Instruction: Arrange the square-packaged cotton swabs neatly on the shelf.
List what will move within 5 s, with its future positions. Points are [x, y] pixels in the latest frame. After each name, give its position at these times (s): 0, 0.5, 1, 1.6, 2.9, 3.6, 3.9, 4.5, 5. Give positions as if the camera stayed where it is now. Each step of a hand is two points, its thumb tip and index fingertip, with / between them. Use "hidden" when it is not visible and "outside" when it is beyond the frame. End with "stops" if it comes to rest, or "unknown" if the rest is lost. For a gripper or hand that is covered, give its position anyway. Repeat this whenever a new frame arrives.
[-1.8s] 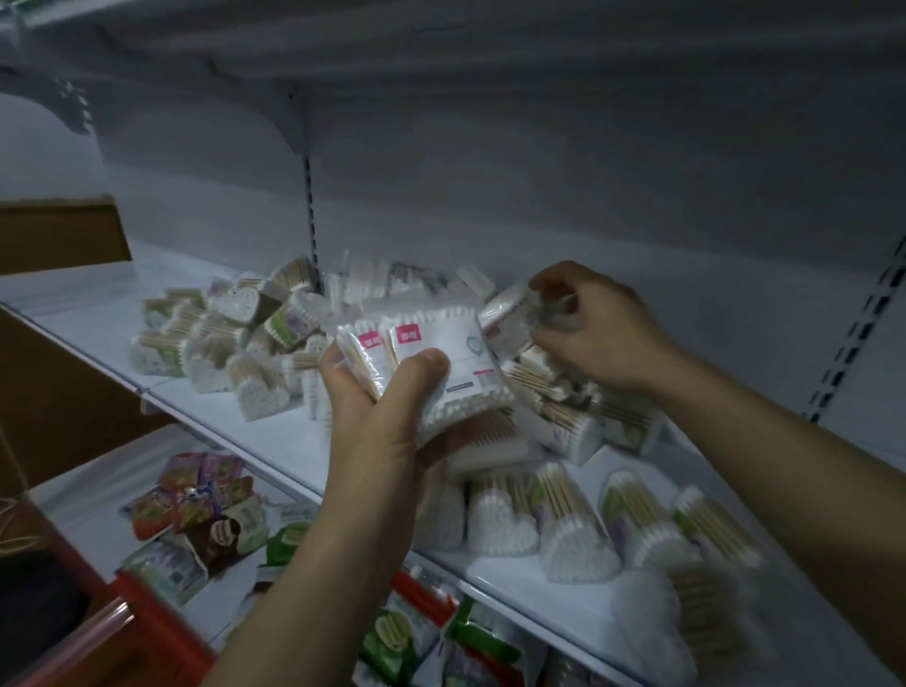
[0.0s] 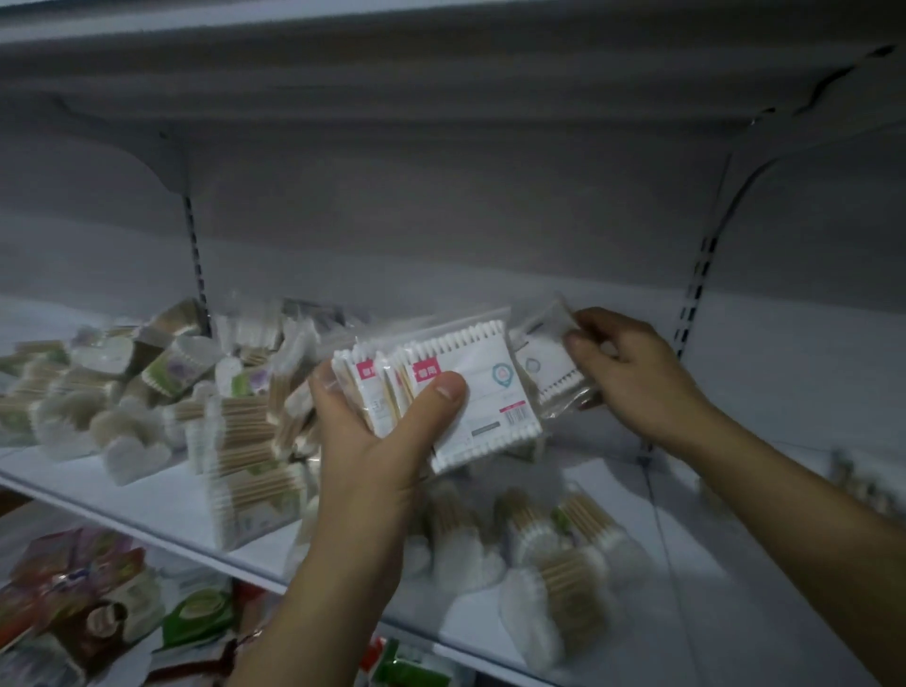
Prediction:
square cotton swab packet: [552, 361] outside outside outside outside outside outside outside outside
square cotton swab packet: [471, 392] [830, 463] outside outside outside outside outside outside hidden
square cotton swab packet: [369, 385] [703, 417] [900, 524] [893, 556] [864, 571] [858, 571] [834, 557] [853, 562] outside
left hand: [455, 384]/[377, 343] [797, 456]/[664, 376] outside/[809, 436] outside/[860, 512] [874, 559]/[802, 497] [867, 559]/[800, 501] [839, 548]/[771, 492] [867, 564]/[762, 479] outside/[858, 530]
right hand: [570, 333]/[558, 338] outside outside outside outside outside outside/[902, 581] outside outside

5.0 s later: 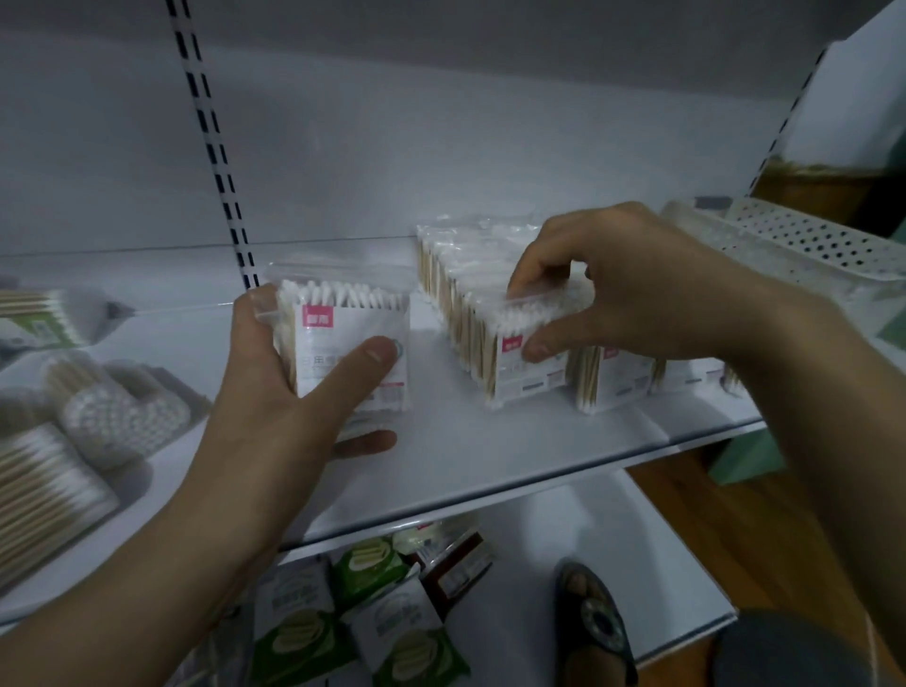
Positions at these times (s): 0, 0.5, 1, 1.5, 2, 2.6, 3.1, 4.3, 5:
square cotton swab packet: [527, 351] [518, 352] [517, 372] [517, 372] hidden hidden hidden hidden hidden
square cotton swab packet: [351, 344] [374, 347] [440, 343] [555, 354] [540, 373] [543, 376] [523, 381] stops
square cotton swab packet: hidden hidden [364, 365] [413, 372] [430, 373] [456, 384] [409, 341] [394, 270] hidden
square cotton swab packet: hidden hidden hidden hidden hidden hidden [318, 311] [295, 285] [384, 261]
left hand: [394, 351]/[327, 289] [402, 361]/[354, 287] [422, 329]/[392, 300] [392, 325]/[406, 300] [405, 326]/[420, 300] [438, 342]/[450, 325] [367, 289]/[346, 259] [282, 309]/[242, 209] [305, 335]/[310, 298]
right hand: [518, 355]/[505, 304] [503, 363]/[505, 287] [430, 315]/[432, 288] [529, 344]/[529, 312] [525, 379]/[521, 321] [548, 384]/[525, 315] [401, 354]/[397, 254] [407, 239]/[396, 230] [396, 247]/[386, 227]

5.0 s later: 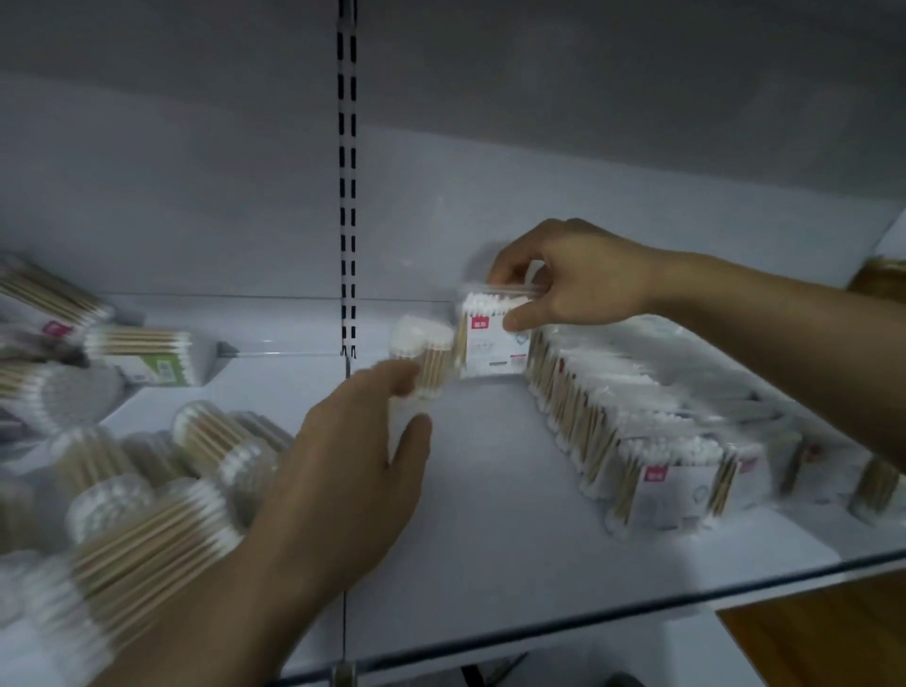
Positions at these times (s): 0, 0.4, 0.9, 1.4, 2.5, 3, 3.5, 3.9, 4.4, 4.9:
heart-shaped cotton swab box: [422, 354] [422, 354] [422, 354] [294, 343] [264, 372] stops
left hand: [427, 411]/[430, 370] [442, 476]/[456, 451] [437, 469]/[459, 446] [177, 415]/[231, 377] outside outside outside outside outside unknown
right hand: [508, 321]/[498, 300] [496, 332]/[496, 302] [482, 314]/[432, 284] [302, 323]/[263, 285] outside outside outside outside outside outside

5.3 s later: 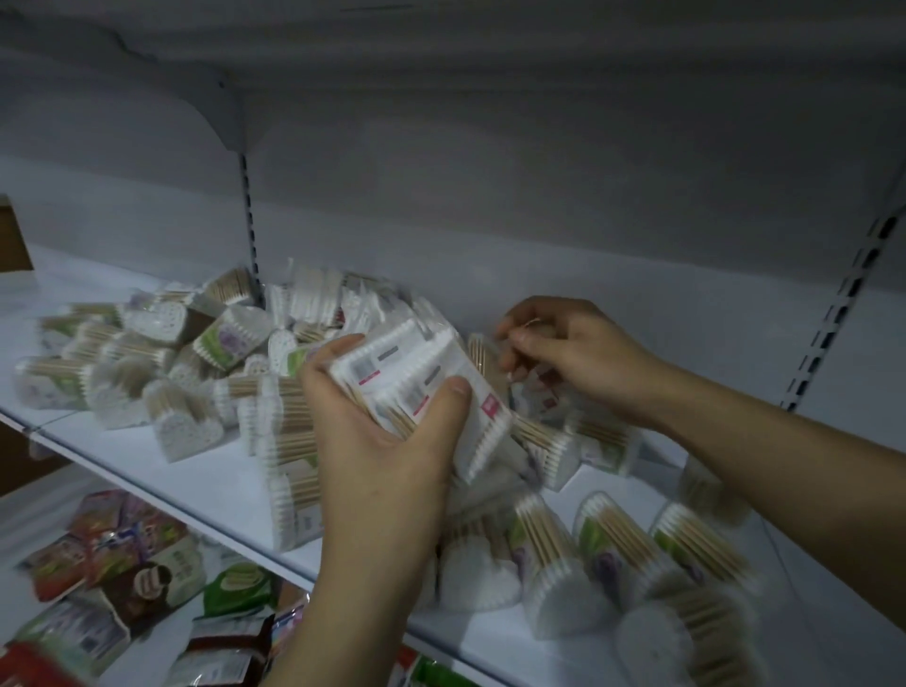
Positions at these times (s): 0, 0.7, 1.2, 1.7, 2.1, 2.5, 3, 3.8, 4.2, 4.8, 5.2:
square cotton swab packet: [378, 360] [383, 365] [393, 369] [402, 374] [571, 360] outside outside outside outside outside outside
square cotton swab packet: [450, 404] [458, 405] [432, 398] [422, 413] [587, 406] outside outside outside outside outside outside
square cotton swab packet: hidden [528, 316] [525, 394] [504, 397] [689, 399] outside outside outside outside outside outside
square cotton swab packet: hidden [535, 395] [604, 379] [705, 357] [829, 330] outside outside outside stops
left hand: [463, 373]/[383, 334] [465, 374]/[370, 317] [516, 383]/[458, 347] [496, 407]/[417, 333] [673, 405]/[570, 316] outside outside outside outside/[889, 464] outside/[880, 494] outside/[885, 506]
right hand: [507, 339]/[500, 338] [550, 335]/[552, 294] [522, 365]/[542, 343] [531, 372]/[531, 354] [795, 286]/[789, 272] outside outside outside outside outside outside

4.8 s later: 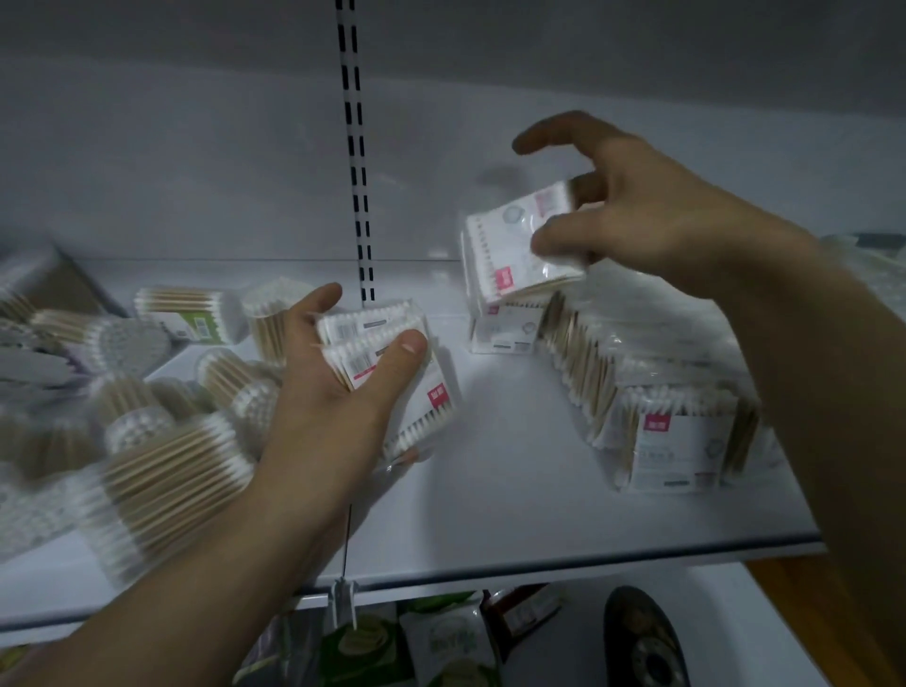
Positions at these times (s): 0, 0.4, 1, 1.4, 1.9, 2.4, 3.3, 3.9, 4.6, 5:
square cotton swab packet: hidden hidden hidden hidden hidden hidden hidden hidden [369, 363] [384, 375]
square cotton swab packet: [368, 322] [373, 326] [372, 330] [374, 332] [381, 334] [362, 327] [383, 368] [394, 374] [508, 287] [524, 346]
square cotton swab packet: [399, 385] [400, 392] [402, 398] [406, 402] [409, 405] [397, 391] [522, 325] [525, 337] [515, 361] hidden
square cotton swab packet: [524, 244] [550, 261] [504, 325] [507, 326] [518, 316] [517, 331] hidden hidden hidden hidden
left hand: [407, 339]/[351, 279] [412, 341]/[365, 290] [414, 352]/[366, 295] [415, 360]/[373, 297] [416, 364]/[377, 298] [410, 350]/[379, 325] [396, 370]/[381, 325] [391, 379]/[393, 331] [369, 328]/[363, 310] [389, 355]/[382, 323]
right hand: [535, 244]/[518, 173] [551, 268]/[532, 225] [505, 327]/[491, 269] [502, 329]/[474, 265] [520, 323]/[477, 262] [503, 324]/[465, 247] [514, 320]/[495, 279] [527, 314]/[498, 282] [526, 284]/[501, 238] [519, 340]/[513, 299]

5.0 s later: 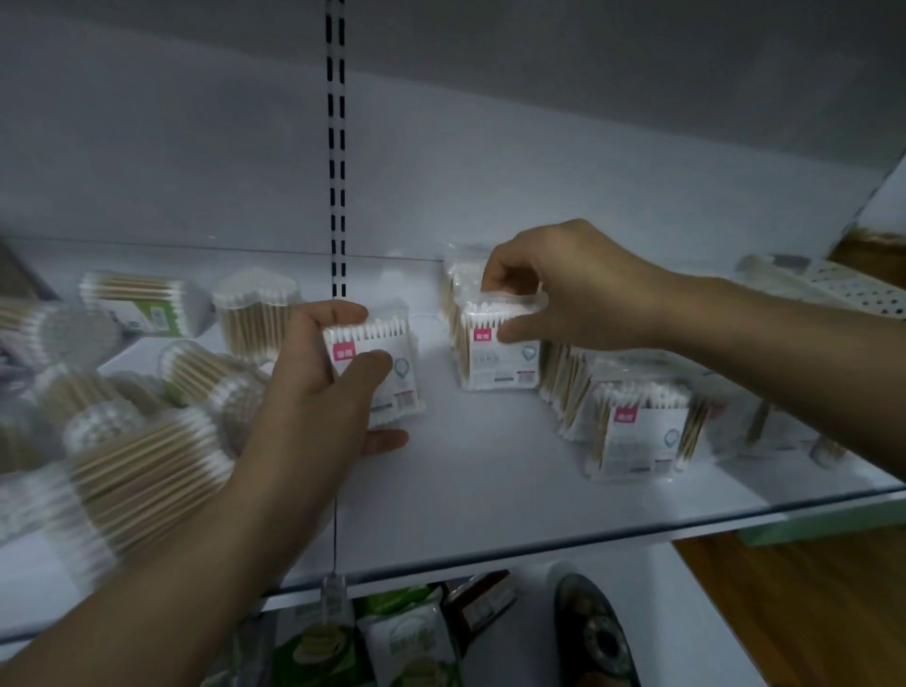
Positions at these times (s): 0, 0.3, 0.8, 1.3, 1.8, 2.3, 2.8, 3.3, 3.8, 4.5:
square cotton swab packet: [375, 368] [379, 368] [419, 363] [503, 356] [505, 362] [510, 372] [517, 389] hidden hidden hidden
left hand: [375, 350]/[370, 317] [378, 355]/[374, 318] [403, 358]/[346, 230] [419, 428]/[414, 396] [428, 428]/[405, 419] [285, 410]/[291, 342] outside unknown
right hand: [497, 338]/[492, 299] [503, 353]/[506, 302] [430, 319]/[425, 263] [508, 343]/[507, 308] [506, 357]/[501, 303] [378, 362]/[383, 295] outside outside outside unknown

